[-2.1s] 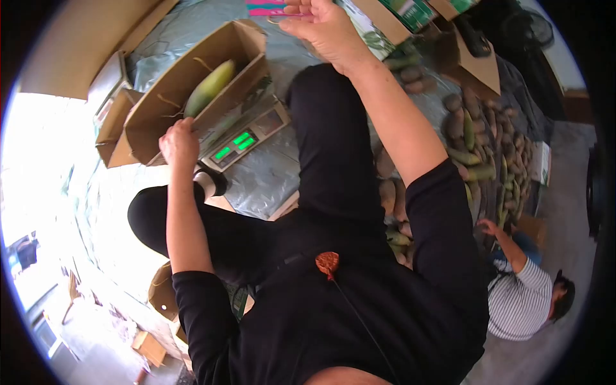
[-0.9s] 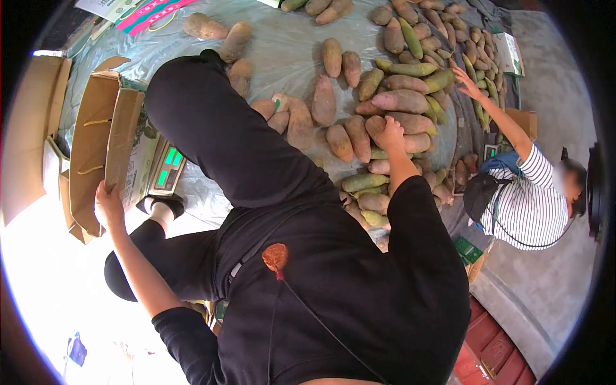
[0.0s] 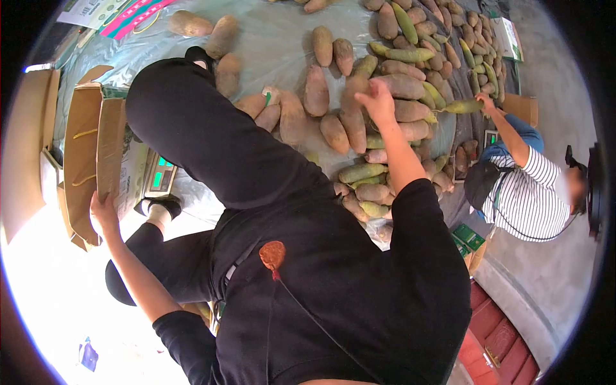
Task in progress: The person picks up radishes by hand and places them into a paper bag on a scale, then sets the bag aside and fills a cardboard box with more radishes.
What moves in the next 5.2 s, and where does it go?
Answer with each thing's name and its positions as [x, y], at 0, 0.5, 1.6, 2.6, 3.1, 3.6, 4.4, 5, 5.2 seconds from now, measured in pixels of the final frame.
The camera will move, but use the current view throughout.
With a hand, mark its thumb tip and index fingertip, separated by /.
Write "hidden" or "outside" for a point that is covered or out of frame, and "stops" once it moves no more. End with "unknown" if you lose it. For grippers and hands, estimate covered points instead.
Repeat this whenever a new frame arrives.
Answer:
green-printed cardboard bag with yellow handles: [99, 162] [98, 160] [99, 157] [91, 163] [88, 173] [91, 179] [98, 159] [102, 169] [102, 169]
short brown radish: [357, 89] [339, 85] stops
long green radish: hidden hidden hidden [366, 113] outside [45, 184] hidden hidden hidden
left hand: [108, 195]/[103, 189] [108, 195]/[103, 188] [106, 199]/[99, 192] [107, 200]/[103, 195] [105, 203]/[102, 198] [107, 205]/[102, 197] [108, 196]/[100, 190] [97, 207]/[87, 194] [84, 224]/[75, 213]
right hand: [360, 97]/[373, 84] [376, 147]/[377, 139] [373, 141]/[373, 133] [365, 125]/[369, 105] outside [54, 175]/[41, 165] [335, 97]/[336, 87] [346, 175]/[342, 168] [346, 184]/[340, 176]

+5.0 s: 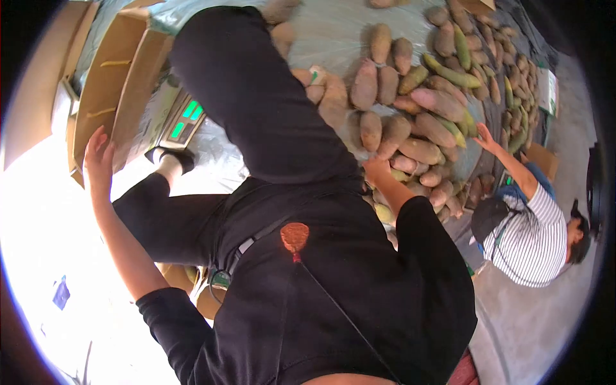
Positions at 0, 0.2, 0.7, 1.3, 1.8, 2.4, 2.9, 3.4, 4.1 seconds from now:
thick green radish: hidden hidden hidden hidden [385, 83] [237, 70] [127, 92] stops
left hand: [109, 144]/[102, 128] [90, 159]/[83, 146] [89, 174]/[86, 167] [88, 173]/[83, 165] [88, 175]/[83, 167] [90, 173]/[87, 166] [95, 173]/[92, 166] [100, 174]/[100, 171] [100, 172]/[99, 170]
right hand: [371, 173]/[368, 165] [369, 182]/[365, 172] [368, 180]/[366, 170] [380, 171]/[375, 157] [391, 95]/[401, 77] unknown

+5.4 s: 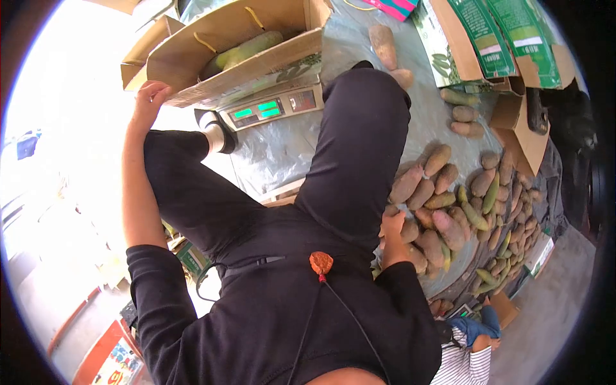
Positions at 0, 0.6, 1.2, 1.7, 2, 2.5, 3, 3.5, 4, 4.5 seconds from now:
plump brown radish: [391, 213] [437, 161] [230, 3] [190, 75] stops
left hand: [167, 90]/[167, 89] [168, 93]/[168, 92] [163, 94]/[164, 92] [165, 96]/[166, 94] [160, 92]/[162, 87] [158, 86]/[161, 80] [157, 87]/[160, 81] [158, 85]/[161, 80] [147, 81]/[144, 69] [128, 82]/[118, 75]
right hand: [380, 214]/[400, 211] [423, 173]/[447, 160] [201, 28]/outside [214, 44]/[212, 20] [335, 13]/outside [353, 33]/[355, 19] [355, 35]/[358, 26] [356, 36]/[360, 26] [351, 33]/[355, 20] [338, 18]/[343, 18]

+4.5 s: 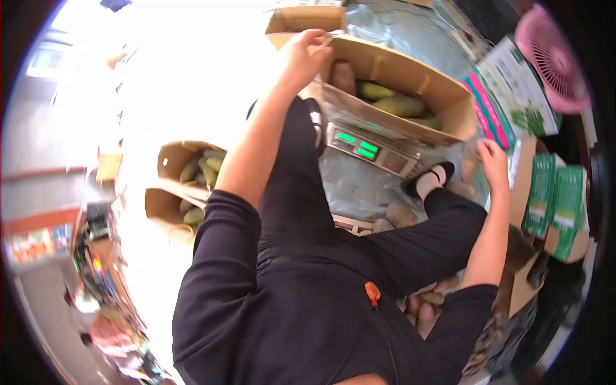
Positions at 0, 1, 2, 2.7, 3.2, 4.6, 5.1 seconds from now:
green-printed cardboard bag with yellow handles: [393, 94] [396, 92] [401, 96] [401, 96] [390, 81] [233, 110] [269, 113]
left hand: [328, 49]/[321, 32] [241, 133]/[235, 126] [333, 59]/[318, 64] [326, 54]/[313, 63] [311, 57]/[312, 63] [193, 123]/[187, 123] unknown
right hand: [479, 143]/[479, 142] [470, 136]/[472, 140] [467, 123]/[473, 131] [475, 123]/[486, 130] [464, 101]/[465, 107] [371, 109]/[375, 104] unknown

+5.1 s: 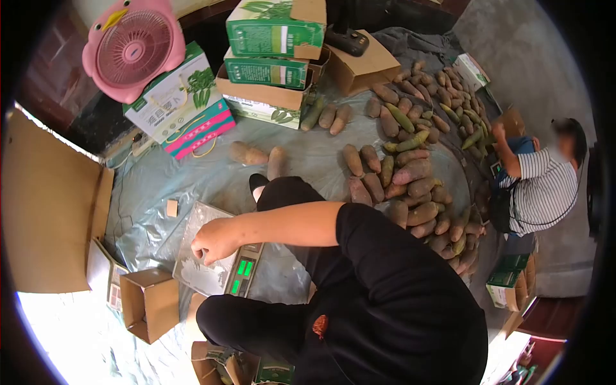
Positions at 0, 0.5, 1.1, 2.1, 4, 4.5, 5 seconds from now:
green-printed cardboard box: [276, 27] [276, 27] [276, 27] [276, 27] hidden hidden [256, 38]

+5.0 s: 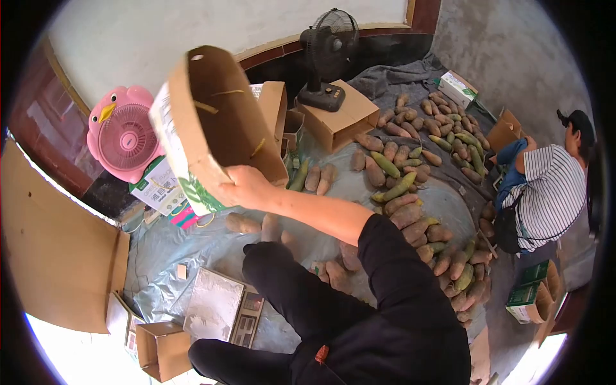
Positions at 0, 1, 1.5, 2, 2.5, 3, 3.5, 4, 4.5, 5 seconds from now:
green-printed cardboard box: [218, 130] [191, 303] [200, 310] [199, 317] stops
large brown radish: [383, 262] [383, 262] [383, 262] [383, 262] [383, 262] [387, 254] [364, 269] [361, 270] [342, 265] [229, 258]
left hand: [211, 384]/outside [207, 337]/[202, 331] [214, 340]/[208, 338] [212, 344]/[207, 342] stops
right hand: [223, 187]/[223, 181] [215, 286]/[212, 283] [313, 254]/[312, 253] [347, 298]/[347, 296] [366, 271]/[368, 267] [389, 265]/[399, 256] [365, 293]/[374, 277] [362, 294]/[370, 276] [351, 286]/[359, 266] [273, 241]/[270, 208]

